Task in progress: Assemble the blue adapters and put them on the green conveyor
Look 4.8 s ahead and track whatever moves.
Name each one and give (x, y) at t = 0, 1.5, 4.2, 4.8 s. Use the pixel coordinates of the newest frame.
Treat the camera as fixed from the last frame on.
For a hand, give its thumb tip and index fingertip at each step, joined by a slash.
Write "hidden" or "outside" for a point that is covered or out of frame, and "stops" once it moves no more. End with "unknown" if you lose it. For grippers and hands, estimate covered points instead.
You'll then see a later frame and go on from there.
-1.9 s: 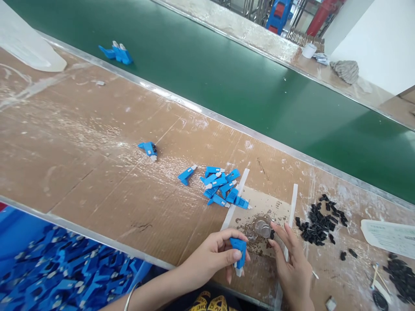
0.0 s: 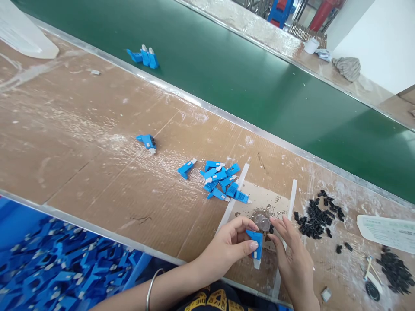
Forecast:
blue adapter with white tip: (256, 244) (270, 261) (79, 135) (79, 135)
bunch of blue adapters: (144, 57) (144, 57) (218, 90) (213, 148)
left hand: (264, 245)/(257, 235) (277, 260)/(266, 250) (225, 98)/(216, 85) (218, 151)/(215, 149)
right hand: (274, 235)/(279, 215) (281, 278)/(272, 260) unknown

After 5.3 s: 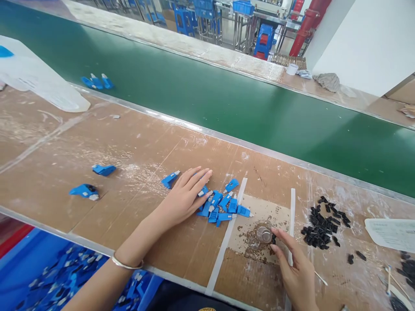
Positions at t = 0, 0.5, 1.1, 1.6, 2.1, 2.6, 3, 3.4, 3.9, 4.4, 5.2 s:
blue adapter with white tip: hidden (230, 247) (264, 263) (263, 270) (261, 268) (152, 177) (119, 168) stops
blue adapter with white tip: (170, 180) (170, 180) (170, 180) (170, 180) (170, 180) (170, 180) (170, 180) (169, 188) (227, 243) (229, 259) (254, 266)
bunch of blue adapters: (207, 174) (200, 180) stops
small black plastic piece: (273, 239) (272, 239) (291, 264) (273, 271) hidden hidden hidden hidden hidden hidden hidden
small black plastic piece: hidden hidden hidden hidden hidden hidden (310, 235) (303, 242) (275, 239) (272, 238) (288, 265)
left hand: (207, 193)/(212, 174) (234, 251)/(239, 245) (266, 267)/(265, 250) (270, 276)/(267, 249) (270, 275)/(262, 263) (160, 177)/(155, 169) (159, 174)/(155, 166) (174, 186)/(171, 179) (231, 249)/(234, 236) (232, 258)/(240, 263) (254, 266)/(272, 226)
right hand: (276, 247)/(276, 231) (275, 246)/(272, 232) (294, 271)/(297, 253) (278, 282)/(278, 268) (268, 310)/(263, 276) (306, 235)/(302, 230) (303, 231)/(302, 231) (307, 248)/(306, 238) (279, 248)/(274, 232) (277, 247)/(271, 230) (294, 272)/(290, 255)

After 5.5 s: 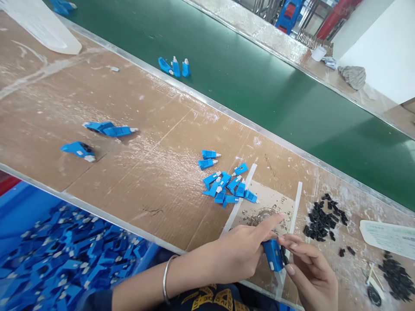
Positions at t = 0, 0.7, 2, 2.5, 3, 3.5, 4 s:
blue adapter with white tip: (273, 255) (264, 257) (133, 136) stops
blue adapter with white tip: (251, 196) (251, 196) (254, 200) (254, 213) (258, 227) (259, 225) (291, 244)
small black plastic piece: hidden hidden hidden (291, 233) (278, 226) (278, 225) (308, 254)
left hand: (259, 251)/(283, 215) (255, 252)/(283, 222) (247, 199)/(255, 198) (253, 219)/(259, 210) (259, 238)/(262, 224) (260, 238)/(262, 223) (295, 251)/(288, 246)
right hand: (288, 262)/(290, 251) (263, 281)/(265, 256) (309, 243)/(296, 230) (293, 236)/(289, 233) (279, 230)/(280, 220) (280, 230)/(280, 221) (315, 260)/(312, 253)

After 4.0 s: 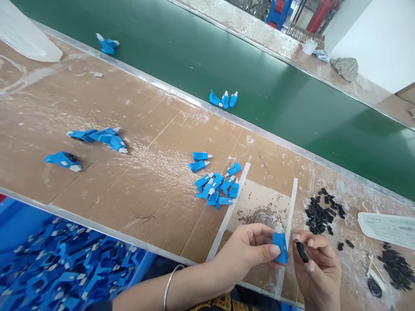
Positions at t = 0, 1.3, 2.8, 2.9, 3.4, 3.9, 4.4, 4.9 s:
blue adapter with white tip: (279, 245) (78, 151) stops
blue adapter with white tip: hidden hidden (235, 203) (238, 220) (238, 236) (269, 249) (267, 251) (255, 249)
small black plastic piece: hidden hidden (277, 225) (274, 226) (272, 225) (283, 251) (274, 254) hidden
right hand: (309, 258)/(306, 250) (316, 203)/(309, 198) (279, 233)/(277, 218) (276, 233)/(274, 217) (274, 231)/(272, 215) (286, 262)/(290, 250) (278, 262)/(272, 253) (254, 281)/(258, 251)

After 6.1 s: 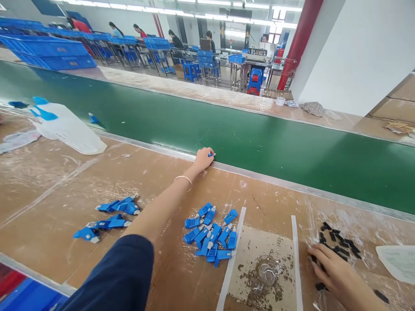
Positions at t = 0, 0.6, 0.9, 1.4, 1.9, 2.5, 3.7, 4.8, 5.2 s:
blue adapter with white tip: hidden (214, 222) (238, 297) outside outside outside (237, 285) (139, 219) (139, 219)
blue adapter with white tip: hidden hidden (232, 218) (232, 218) (232, 218) (232, 218) (232, 218) (242, 222) (243, 305)
small black plastic piece: hidden (299, 276) (280, 280) (277, 277) (290, 284) outside hidden hidden hidden
left hand: (218, 155)/(215, 151) (229, 220)/(230, 218) (243, 308)/(251, 291) (254, 308)/(253, 309) outside/(261, 310) outside/(279, 294) (245, 294)/(248, 275) (240, 227)/(241, 221) outside/(255, 308)
right hand: (316, 257)/(305, 253) (303, 285)/(300, 267) (287, 290)/(285, 262) (283, 289)/(281, 262) (294, 294)/(296, 266) outside/(296, 294) (329, 284)/(319, 270) (335, 290)/(314, 273) (319, 275)/(311, 271)

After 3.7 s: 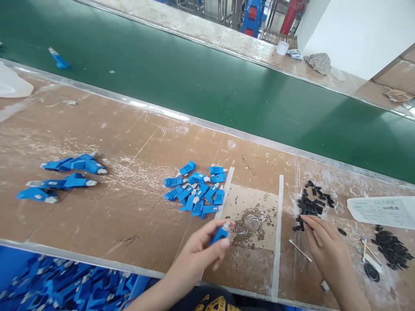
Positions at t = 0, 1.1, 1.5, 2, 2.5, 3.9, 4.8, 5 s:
blue adapter with white tip: (220, 235) (96, 177) stops
blue adapter with white tip: (219, 178) (228, 181) (225, 251) (228, 259) (226, 254) (242, 282) (100, 209) (76, 197)
small black plastic piece: hidden hidden (295, 221) (266, 229) (260, 226) (260, 276) hidden hidden
left hand: (228, 242)/(232, 226) (225, 185)/(227, 180) (230, 270)/(237, 251) (237, 275)/(235, 261) (236, 268)/(234, 256) (249, 280)/(254, 277) (142, 196)/(131, 184) (197, 179)/(200, 172)
right hand: (305, 228)/(298, 219) (307, 232)/(291, 220) (296, 222)/(289, 219) (269, 237)/(264, 228) (262, 232)/(258, 224) (265, 288)/(258, 278) (299, 238)/(296, 234) (298, 237)/(295, 235)

